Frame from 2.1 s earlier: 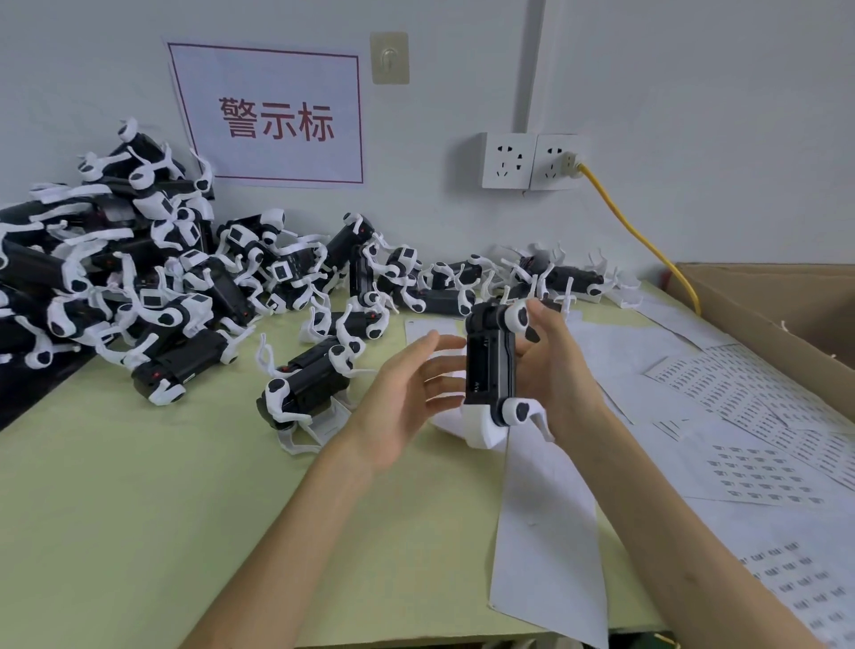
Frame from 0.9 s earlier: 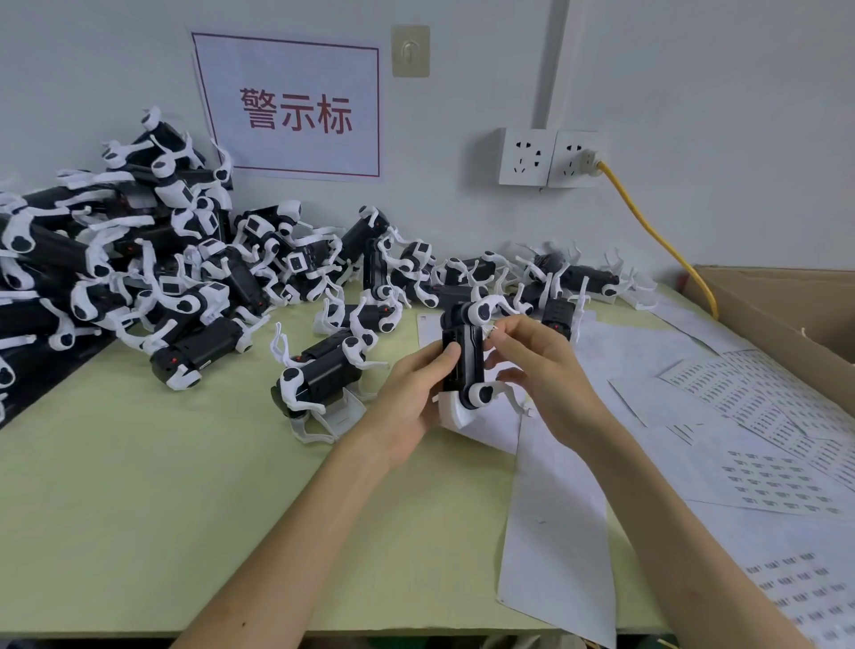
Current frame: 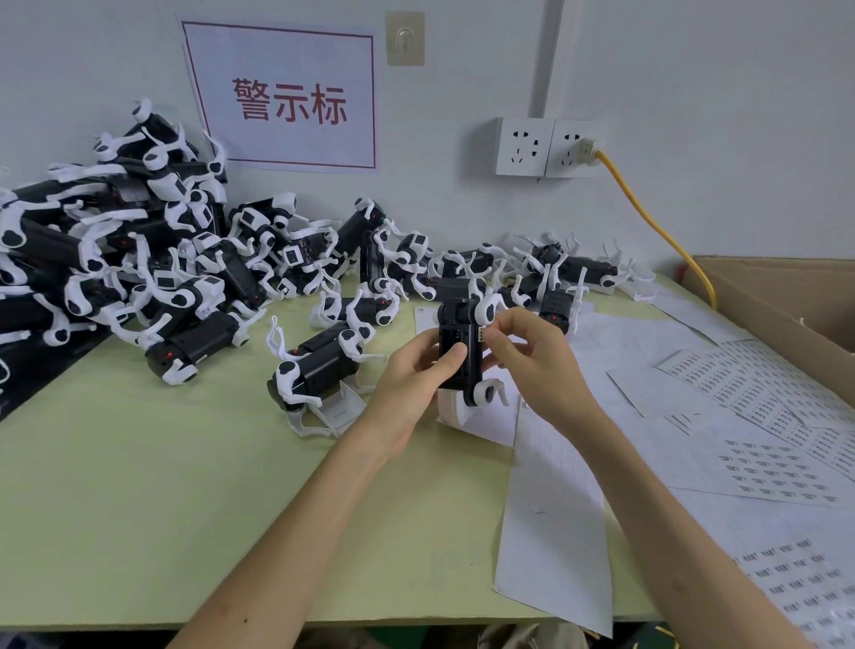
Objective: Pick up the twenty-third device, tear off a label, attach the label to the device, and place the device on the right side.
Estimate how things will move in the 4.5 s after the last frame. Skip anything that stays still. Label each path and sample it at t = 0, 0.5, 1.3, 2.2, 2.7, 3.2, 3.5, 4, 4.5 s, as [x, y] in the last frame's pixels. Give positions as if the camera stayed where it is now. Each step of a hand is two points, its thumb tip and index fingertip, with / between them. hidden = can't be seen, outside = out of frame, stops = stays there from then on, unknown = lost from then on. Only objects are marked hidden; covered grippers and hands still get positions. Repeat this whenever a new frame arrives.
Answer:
small white label sheet: [489, 404] [487, 408] [484, 412] [488, 414] [475, 415] [478, 414] [482, 411] [477, 413] [475, 412]
left hand: [460, 345]/[468, 334] [460, 348]/[466, 335] [460, 350]/[463, 337] [455, 342]/[476, 339] [481, 337]/[485, 355] [478, 337]/[480, 366] [467, 341]/[472, 370] [468, 327]/[477, 368] [465, 336]/[476, 369]
right hand: [486, 330]/[483, 343] [487, 332]/[485, 343] [487, 334]/[487, 348] [490, 324]/[494, 343] [467, 342]/[482, 357] [474, 337]/[480, 353] [473, 341]/[490, 357] [463, 335]/[481, 361] [473, 361]/[477, 363]

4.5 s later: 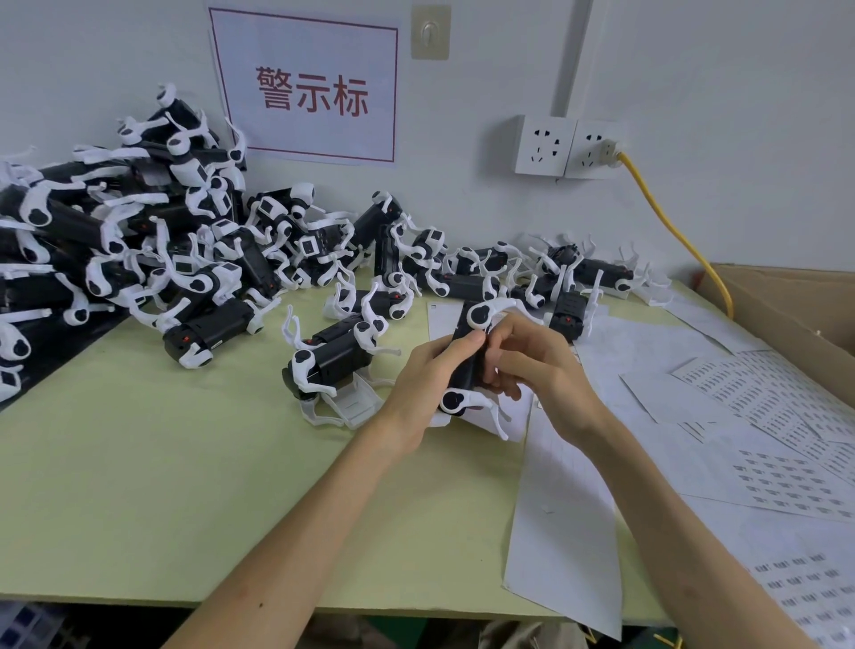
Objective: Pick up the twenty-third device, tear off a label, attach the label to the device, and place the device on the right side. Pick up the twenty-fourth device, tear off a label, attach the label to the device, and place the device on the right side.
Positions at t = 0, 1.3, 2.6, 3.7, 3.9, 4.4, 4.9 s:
black and white robot dog toy: [466, 359] [488, 337] hidden hidden hidden hidden hidden
black and white robot dog toy: [331, 361] [331, 361] [331, 361] [439, 352] [456, 352] [521, 316] [513, 332]
left hand: [481, 333]/[491, 366] [440, 312]/[462, 323] [402, 316]/[424, 346] [422, 382]/[435, 383] [444, 374]/[435, 385] [451, 341]/[445, 360] [489, 328]/[502, 358]
right hand: [489, 358]/[492, 360] [511, 344]/[507, 321] [542, 328]/[525, 333] [497, 328]/[466, 342] [488, 335]/[448, 345] [542, 322]/[500, 316] [517, 320]/[489, 323]

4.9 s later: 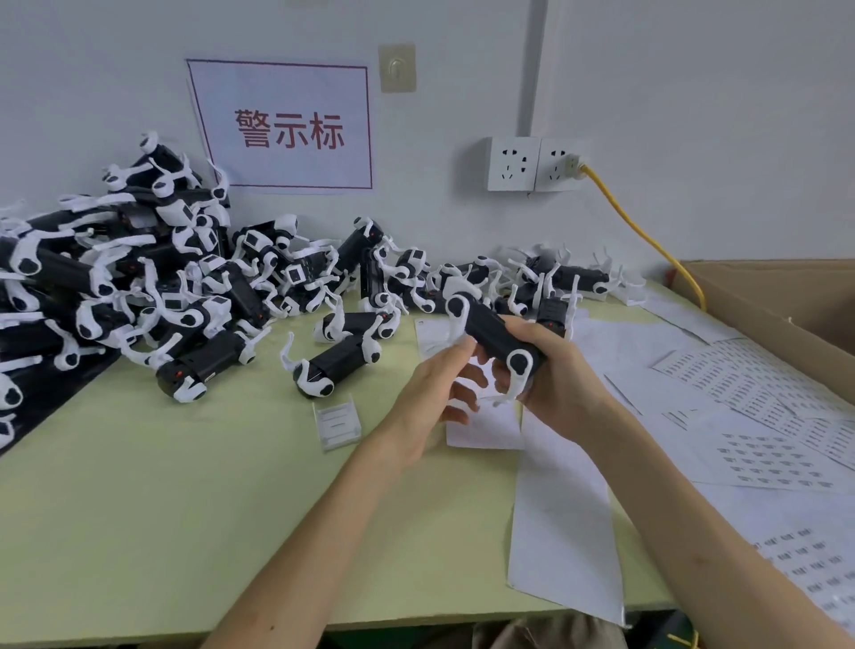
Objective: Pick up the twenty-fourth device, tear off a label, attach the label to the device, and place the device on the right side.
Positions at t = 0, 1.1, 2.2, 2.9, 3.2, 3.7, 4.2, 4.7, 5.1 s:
black and white robot dog toy: [496, 337] [495, 364] [380, 333] [450, 360] [458, 365] [467, 375] stops
small white label sheet: [484, 408] [484, 408] [497, 375] [522, 381] [524, 388] [524, 402] stops
left hand: [474, 336]/[490, 364] [500, 369]/[495, 386] [399, 306]/[410, 312] [477, 358]/[487, 356] [485, 369]/[488, 365] [493, 379]/[496, 373] [489, 379]/[493, 372] stops
right hand: [500, 326]/[474, 332] [493, 325]/[482, 346] [495, 345]/[490, 358] [484, 347]/[485, 343] [476, 354]/[482, 342] [486, 353]/[492, 364] [495, 348]/[491, 354] stops

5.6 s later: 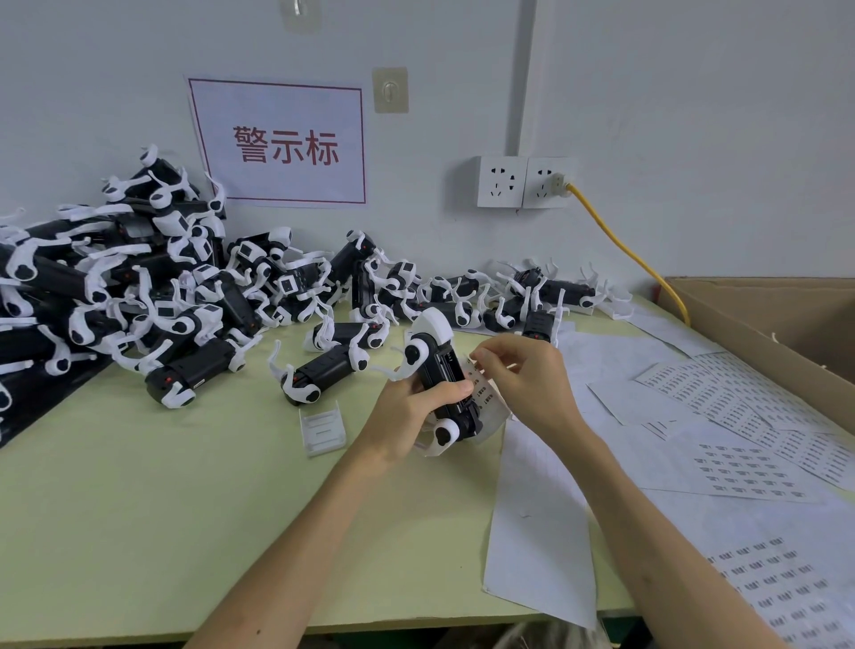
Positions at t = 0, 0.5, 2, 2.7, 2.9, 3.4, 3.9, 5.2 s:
black and white robot dog toy: [442, 380] [444, 380] [432, 375] [430, 371] [427, 367] [428, 370] [429, 368] [469, 321]
small white label sheet: [485, 399] [484, 400] [491, 399] [490, 395] [486, 391] [485, 392] [482, 390] [420, 367]
left hand: [463, 383]/[468, 380] [463, 384]/[467, 380] [454, 382]/[479, 377] [447, 372]/[472, 366] [443, 367]/[471, 358] [448, 375]/[471, 367] [451, 371]/[466, 354] [470, 409]/[498, 398]
right hand: [480, 354]/[474, 363] [476, 357]/[471, 365] [510, 337]/[492, 320] [508, 333]/[483, 329] [499, 347]/[480, 361] [486, 348]/[481, 354] [495, 346]/[492, 348] [516, 319]/[517, 309]

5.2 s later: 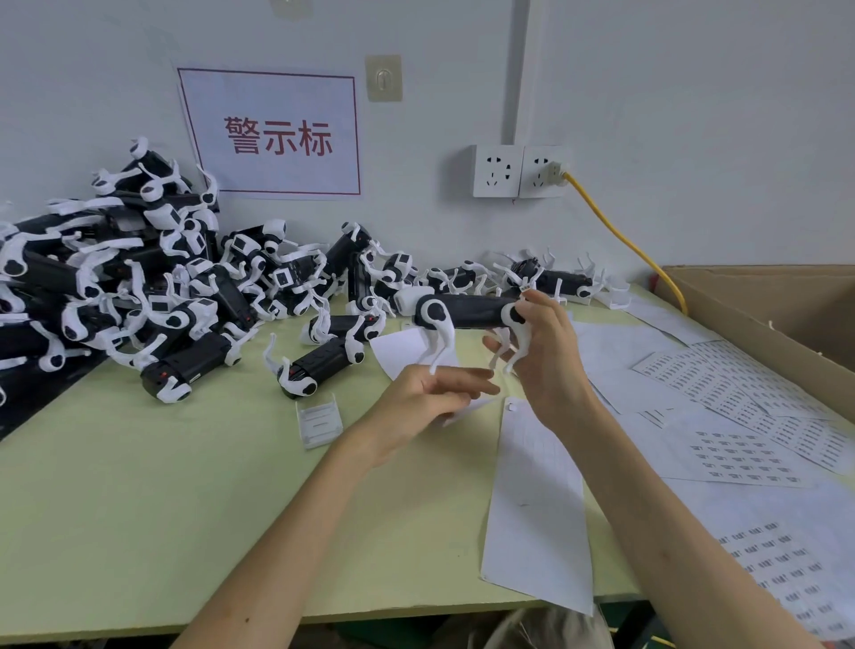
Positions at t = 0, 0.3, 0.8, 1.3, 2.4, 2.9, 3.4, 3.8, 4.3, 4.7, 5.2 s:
black and white robot dog toy: [465, 312] [497, 299] [451, 373] [431, 349] [441, 358] stops
small white label sheet: [417, 359] [417, 360] [409, 352] [447, 382] [400, 351] stops
left hand: [467, 399]/[494, 388] [444, 402]/[473, 406] [453, 346]/[480, 368] [423, 329]/[455, 341] [448, 342]/[452, 332] [449, 344]/[450, 333] [446, 345]/[450, 336] [447, 346]/[450, 338] [449, 351]/[447, 337] [450, 351]/[445, 337] [458, 358]/[448, 339]
right hand: [513, 309]/[513, 299] [535, 296]/[519, 313] [475, 323]/[470, 320] [479, 334]/[480, 345] [467, 338]/[464, 348] [466, 340]/[466, 348] stops

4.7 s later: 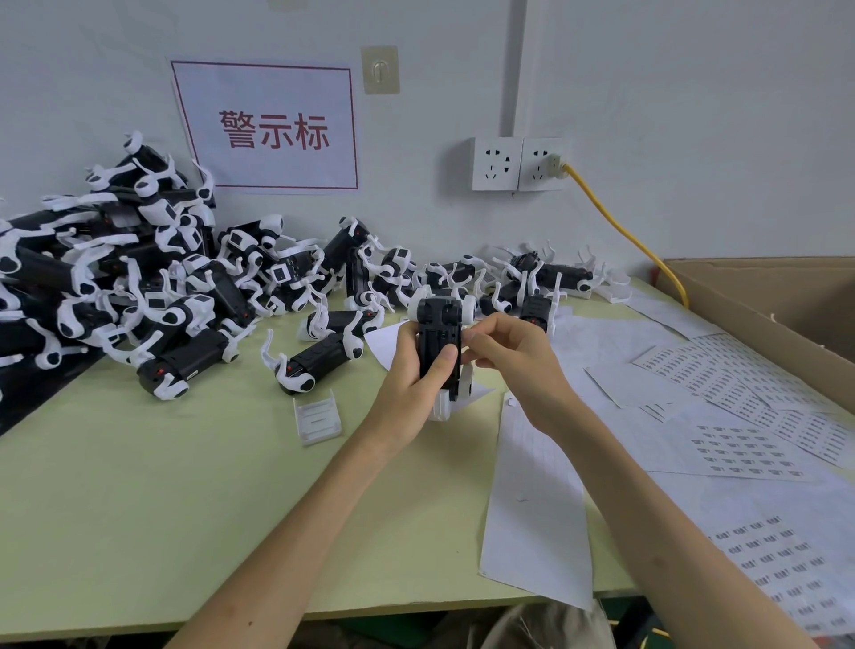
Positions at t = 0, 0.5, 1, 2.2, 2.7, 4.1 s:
black and white robot dog toy: [440, 352] [441, 352] [434, 353] [438, 364] [443, 361] [444, 372]
left hand: [448, 346]/[443, 332] [457, 353]/[446, 334] [459, 348]/[452, 338] [453, 341]/[455, 348] [456, 336]/[461, 351] [451, 342]/[472, 378]
right hand: [463, 331]/[467, 345] [463, 334]/[467, 349] [453, 336]/[467, 354] [447, 334]/[441, 339] [451, 337]/[433, 340] [461, 328]/[452, 332]

